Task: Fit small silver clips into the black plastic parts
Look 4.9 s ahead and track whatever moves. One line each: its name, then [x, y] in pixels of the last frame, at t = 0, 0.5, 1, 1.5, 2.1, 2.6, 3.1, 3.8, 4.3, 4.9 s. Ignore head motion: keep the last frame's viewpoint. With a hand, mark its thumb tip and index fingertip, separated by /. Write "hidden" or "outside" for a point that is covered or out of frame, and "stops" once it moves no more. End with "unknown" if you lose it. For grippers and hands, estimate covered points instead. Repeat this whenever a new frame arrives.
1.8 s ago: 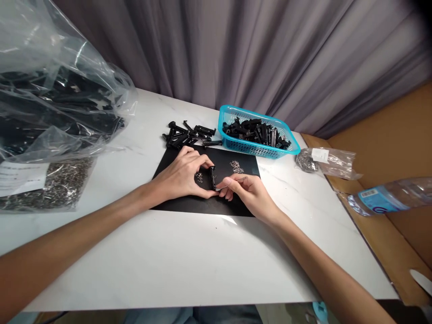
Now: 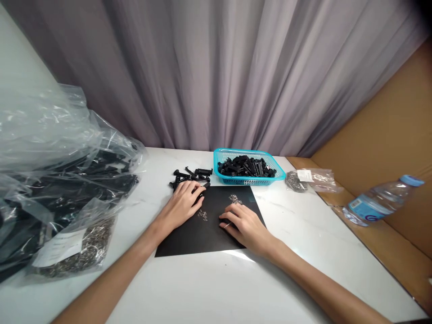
black plastic part: [204, 184] [203, 186] [208, 197] [214, 200] [217, 200] [220, 208] [223, 212] [224, 213] [225, 216] [226, 220]
thin metal tool: [225, 225] [234, 219] [237, 218] hidden hidden hidden hidden hidden hidden hidden
left hand: [202, 197]/[206, 191] [203, 196]/[204, 197] [211, 195]/[208, 197] [220, 209]/[210, 189] [222, 202]/[219, 199] [226, 221]/[221, 195] [224, 223]/[228, 197] [223, 225]/[230, 198] [224, 226]/[231, 200] [225, 226]/[232, 205]
right hand: [223, 222]/[220, 220] [234, 213]/[229, 214] [235, 213]/[229, 214] [234, 213]/[231, 214] [232, 212]/[234, 212] [232, 212]/[232, 211] [231, 219]/[229, 221] [231, 222]/[229, 226] [233, 227]/[229, 231] [229, 230]/[231, 228]

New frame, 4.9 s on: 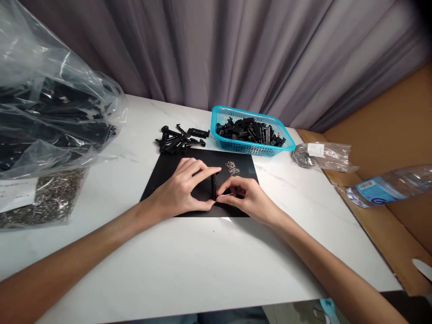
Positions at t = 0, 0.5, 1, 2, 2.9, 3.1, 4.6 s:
left hand: [212, 194]/[223, 171] [213, 195]/[225, 173] [213, 194]/[222, 173] [213, 198]/[214, 172] [213, 198]/[215, 173] [216, 200]/[217, 174] [219, 209]/[220, 176]
right hand: [216, 198]/[219, 196] [216, 199]/[220, 201] [214, 201]/[220, 201] [226, 185]/[223, 194] [227, 185]/[220, 195] [249, 173]/[238, 179] [226, 177]/[222, 176]

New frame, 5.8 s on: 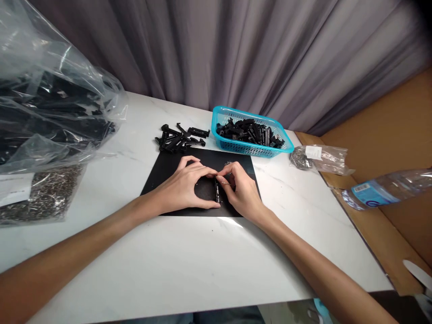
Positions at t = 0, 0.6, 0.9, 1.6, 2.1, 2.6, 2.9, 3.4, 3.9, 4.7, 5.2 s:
black plastic part: [217, 190] [217, 190] [218, 190] [219, 190] [217, 189] [217, 189] [216, 190] [215, 189] [201, 168] hidden hidden
thin metal tool: hidden [224, 192] [227, 189] [234, 181] [240, 176] [224, 176] [223, 177] hidden hidden hidden hidden
left hand: [217, 205]/[217, 177] [219, 205]/[218, 179] [219, 205]/[218, 177] [220, 208]/[220, 179] [219, 206]/[221, 178] [220, 208]/[219, 179] [220, 209]/[221, 179] [218, 205]/[220, 177] [197, 176]/[203, 155] [184, 159]/[189, 149] [178, 151]/[184, 152]
right hand: [221, 177]/[220, 178] [221, 177]/[219, 178] [222, 178]/[218, 180] [217, 175]/[223, 177] [246, 156]/[230, 172] [228, 167]/[221, 177] [225, 168]/[219, 180] [236, 174]/[235, 189] [206, 175]/[206, 172] [196, 190]/[192, 170] [190, 196]/[183, 180]

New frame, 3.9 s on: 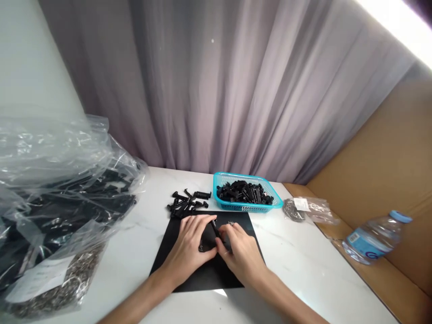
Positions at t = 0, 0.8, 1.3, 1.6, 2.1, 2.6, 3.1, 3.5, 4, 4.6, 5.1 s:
black plastic part: hidden [203, 207] [204, 212] [203, 209] [205, 209] [204, 214] [202, 215] [202, 221] [201, 220] [218, 233] [218, 245]
thin metal tool: hidden hidden hidden hidden [212, 267] [211, 266] [223, 257] [226, 252] [227, 255] hidden hidden
left hand: [211, 238]/[217, 219] [200, 222]/[204, 212] [196, 216]/[200, 215] [196, 213]/[196, 215] [198, 214]/[198, 215] [199, 214]/[199, 216] [201, 219]/[198, 211] [205, 227]/[206, 220] [205, 230]/[207, 222] [220, 253]/[222, 252] [222, 256]/[222, 239]
right hand: [219, 237]/[219, 235] [212, 255]/[207, 233] [206, 262]/[200, 244] [209, 260]/[201, 240] [203, 270]/[199, 246] [204, 275]/[199, 252] [222, 248]/[210, 245] [222, 246]/[216, 249] [225, 247]/[221, 243] [224, 240]/[223, 244] [225, 243]/[222, 246]

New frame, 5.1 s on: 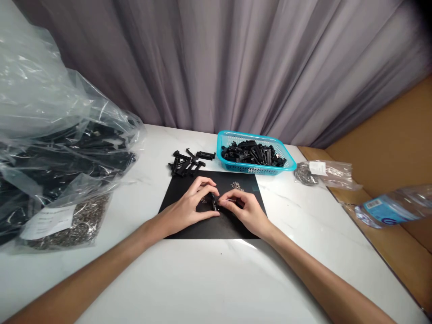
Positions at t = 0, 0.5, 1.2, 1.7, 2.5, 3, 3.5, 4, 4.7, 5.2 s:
thin metal tool: hidden hidden hidden hidden hidden [230, 197] [224, 207] [221, 212] hidden hidden
left hand: [219, 213]/[219, 198] [218, 215]/[221, 189] [216, 214]/[223, 186] [216, 214]/[224, 188] [216, 214]/[226, 187] [217, 219]/[220, 188] [216, 217]/[218, 190] [214, 212]/[214, 188] [218, 209]/[215, 184] [219, 214]/[217, 189]
right hand: [222, 201]/[220, 204] [220, 207]/[219, 210] [224, 212]/[219, 219] [220, 213]/[221, 217] [217, 215]/[222, 215] [224, 201]/[225, 208] [231, 198]/[225, 206] [228, 211]/[221, 215] [244, 201]/[232, 198] [243, 195]/[242, 198]

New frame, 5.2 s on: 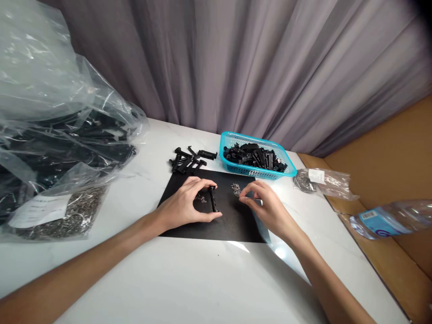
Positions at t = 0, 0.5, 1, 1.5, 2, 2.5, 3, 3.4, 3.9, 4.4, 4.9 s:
black plastic part: [213, 199] [215, 205] [216, 205] [216, 204] [216, 204] [216, 206] [216, 205] [218, 206] [219, 208] [221, 211] [221, 212]
left hand: [218, 215]/[217, 189] [218, 222]/[220, 193] [219, 222]/[220, 194] [219, 221]/[220, 192] [219, 222]/[221, 193] [219, 221]/[224, 193] [220, 221]/[223, 193] [221, 224]/[226, 193] [222, 225]/[228, 192] [222, 226]/[225, 195] [222, 225]/[224, 196]
right hand: [243, 196]/[242, 199] [226, 205]/[225, 202] [228, 200]/[227, 203] [229, 203]/[223, 198] [230, 203]/[224, 197] [234, 200]/[229, 202] [230, 202]/[229, 199] [230, 202]/[229, 200] [230, 202]/[230, 203] [227, 198]/[226, 200] [228, 200]/[223, 201]

